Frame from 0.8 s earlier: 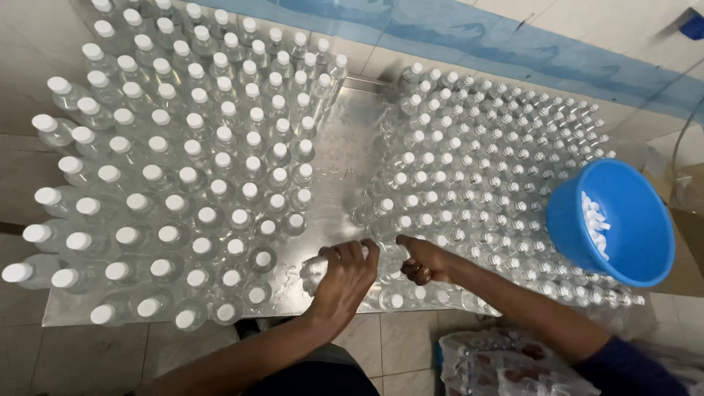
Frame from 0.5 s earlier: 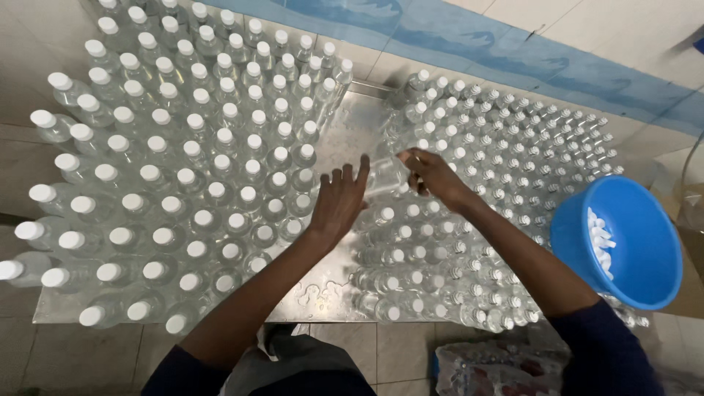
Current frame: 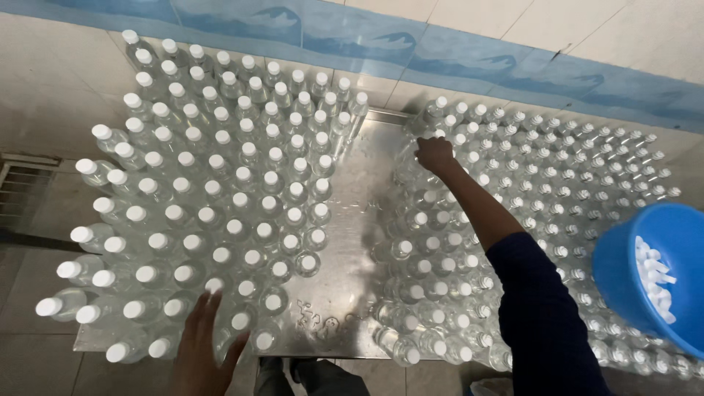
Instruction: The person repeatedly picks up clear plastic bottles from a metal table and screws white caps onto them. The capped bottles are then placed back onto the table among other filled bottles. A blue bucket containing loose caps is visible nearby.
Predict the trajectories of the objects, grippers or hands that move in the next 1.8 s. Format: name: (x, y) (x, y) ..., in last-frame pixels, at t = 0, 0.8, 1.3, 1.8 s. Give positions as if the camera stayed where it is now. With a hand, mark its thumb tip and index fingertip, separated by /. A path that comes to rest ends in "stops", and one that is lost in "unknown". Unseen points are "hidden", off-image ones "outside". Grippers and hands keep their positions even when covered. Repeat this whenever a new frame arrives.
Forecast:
clear plastic bottle with white cap: hidden (354, 140) (249, 249) (232, 239)
left hand: (248, 335)/(220, 292) (240, 320)/(239, 277) (255, 271)/(273, 246) (246, 257)/(248, 235)
right hand: (416, 152)/(421, 148) (351, 133)/(361, 119) (277, 179)/(273, 171) (322, 248)/(314, 245)

